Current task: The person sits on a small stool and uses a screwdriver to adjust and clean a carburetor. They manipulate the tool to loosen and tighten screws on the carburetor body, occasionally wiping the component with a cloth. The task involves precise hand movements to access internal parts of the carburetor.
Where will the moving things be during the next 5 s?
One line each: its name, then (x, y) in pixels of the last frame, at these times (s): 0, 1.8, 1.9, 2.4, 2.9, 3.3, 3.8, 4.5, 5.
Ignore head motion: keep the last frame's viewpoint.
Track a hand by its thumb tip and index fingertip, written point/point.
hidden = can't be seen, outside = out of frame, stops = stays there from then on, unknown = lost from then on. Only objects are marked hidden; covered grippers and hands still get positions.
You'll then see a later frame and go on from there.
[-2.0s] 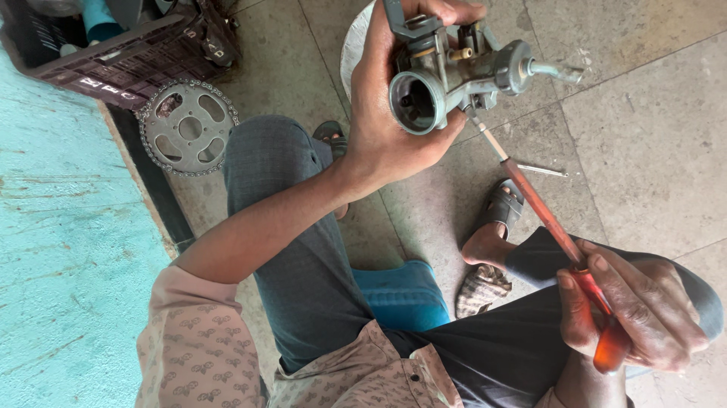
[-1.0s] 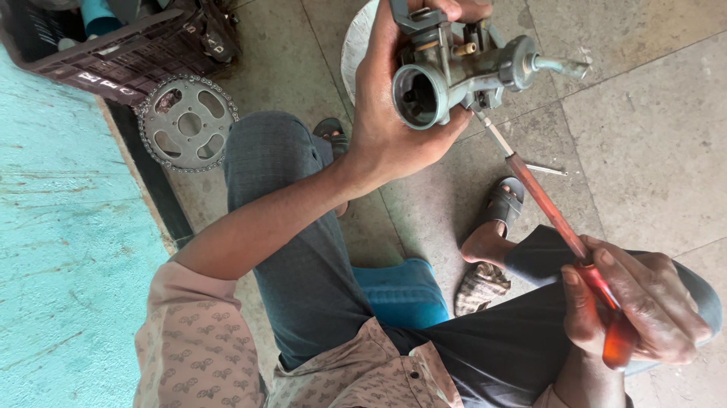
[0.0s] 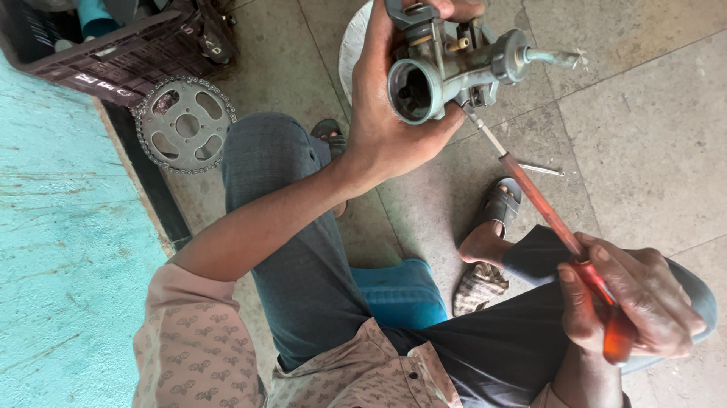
metal carburetor: (457, 58) (497, 293) (460, 273) (425, 250) (415, 160) (406, 153) (412, 168) (417, 175) (418, 176)
red T-handle screwdriver: (553, 219) (560, 221) (528, 206) (480, 189) (548, 257) (425, 274) (448, 292) (454, 280) (452, 276)
right hand: (578, 261)/(599, 249) (469, 299)/(498, 247) (453, 299)/(476, 245) (413, 268)/(437, 234) (501, 325)/(546, 280) (447, 329)/(443, 307) (454, 352)/(465, 331) (470, 336)/(476, 314) (469, 330)/(471, 309)

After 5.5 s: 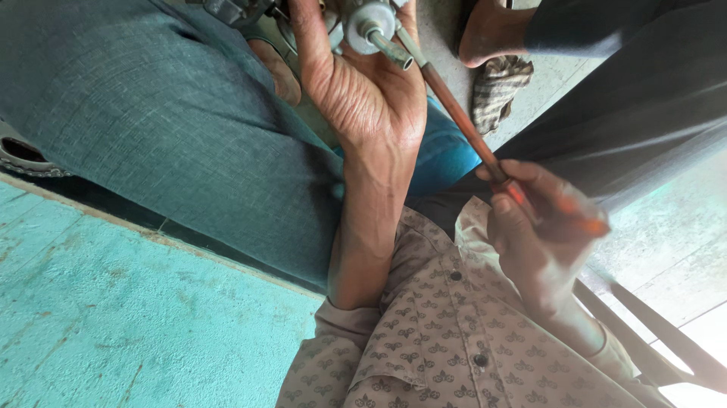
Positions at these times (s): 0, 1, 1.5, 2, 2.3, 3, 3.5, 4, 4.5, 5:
metal carburetor: (363, 16) (351, 16) (352, 4) outside outside outside stops
red T-handle screwdriver: (471, 136) (464, 135) (456, 129) (440, 122) (441, 131) (439, 120) (446, 112) stops
left hand: (302, 19)/outside (301, 20)/outside (294, 1)/outside outside outside (253, 5)/outside stops
right hand: (503, 198)/(508, 166) (495, 183)/(501, 160) (486, 179)/(490, 159) (474, 167)/(487, 157) (483, 187)/(504, 203) (544, 222)/(589, 203) (555, 207)/(521, 178) (540, 206)/(513, 167) (543, 202)/(552, 149) (507, 212)/(613, 154)

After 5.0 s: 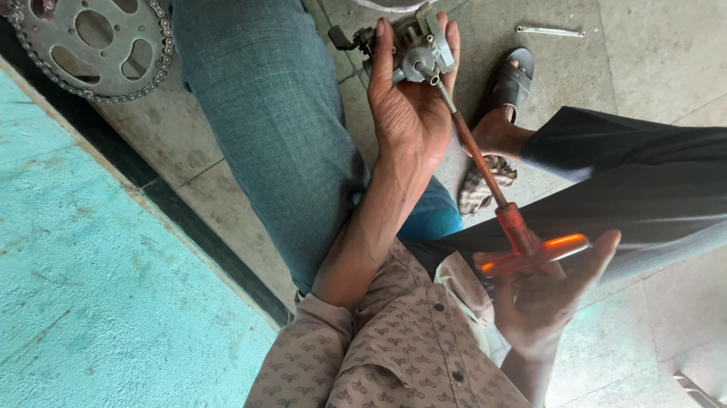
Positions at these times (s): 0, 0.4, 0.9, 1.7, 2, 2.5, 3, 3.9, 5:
metal carburetor: (413, 49) (418, 50) (421, 52) (424, 44) (432, 43) stops
left hand: (381, 41)/(410, 16) (386, 41)/(411, 19) (389, 42)/(411, 22) (395, 37)/(411, 15) (404, 38)/(416, 16) (408, 38)/(422, 16) stops
right hand: (508, 262)/(604, 233) (496, 245)/(552, 216) (497, 247)/(540, 213) (486, 222)/(516, 202) (488, 212)/(506, 193) (491, 212)/(502, 197) (496, 218)/(503, 202) (492, 209)/(498, 197) (486, 214)/(497, 197)

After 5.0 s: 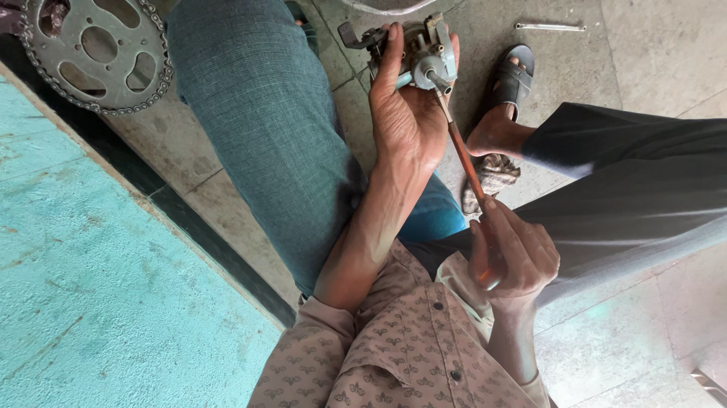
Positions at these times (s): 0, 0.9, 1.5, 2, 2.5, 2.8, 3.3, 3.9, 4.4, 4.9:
metal carburetor: (420, 54) (419, 56) (421, 54) (421, 55) (424, 55) (425, 52) (425, 56) (415, 59) (411, 56) (403, 51)
left hand: (390, 44)/(412, 27) (389, 43)/(408, 26) (390, 43)/(407, 25) (389, 44)/(411, 26) (396, 44)/(409, 24) (397, 43)/(409, 23) (398, 45)/(404, 24) (386, 43)/(402, 28) (383, 42)/(398, 29) (380, 43)/(384, 22)
right hand: (480, 218)/(489, 200) (481, 218)/(489, 204) (484, 211)/(486, 201) (483, 213)/(485, 202) (482, 217)/(487, 204) (506, 219)/(506, 193) (529, 223)/(500, 194) (575, 237)/(545, 206) (493, 258)/(599, 202) (522, 235)/(520, 188)

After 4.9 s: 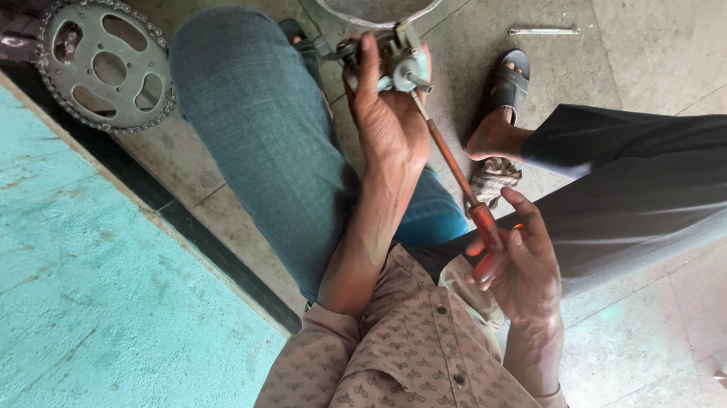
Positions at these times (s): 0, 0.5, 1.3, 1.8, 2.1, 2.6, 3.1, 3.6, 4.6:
metal carburetor: (393, 61) (398, 65) (410, 68) (408, 71) (408, 70) (409, 70) (412, 68) (420, 74) (495, 140)
red T-handle screwdriver: (458, 173) (466, 173) (469, 172) (464, 185) (463, 184) (462, 181) (455, 183) (462, 183) (544, 128)
left hand: (369, 54)/(374, 34) (368, 53)/(382, 35) (398, 57)/(377, 37) (383, 56)/(392, 49) (382, 55)/(398, 49) (383, 56)/(399, 47) (393, 57)/(393, 42) (425, 62)/(389, 37) (510, 160)/(521, 47)
right hand: (518, 235)/(515, 189) (466, 242)/(582, 205) (499, 214)/(486, 187) (480, 227)/(496, 209) (474, 226)/(490, 209) (472, 222)/(485, 205) (463, 235)/(471, 198) (485, 235)/(477, 198) (550, 161)/(620, 105)

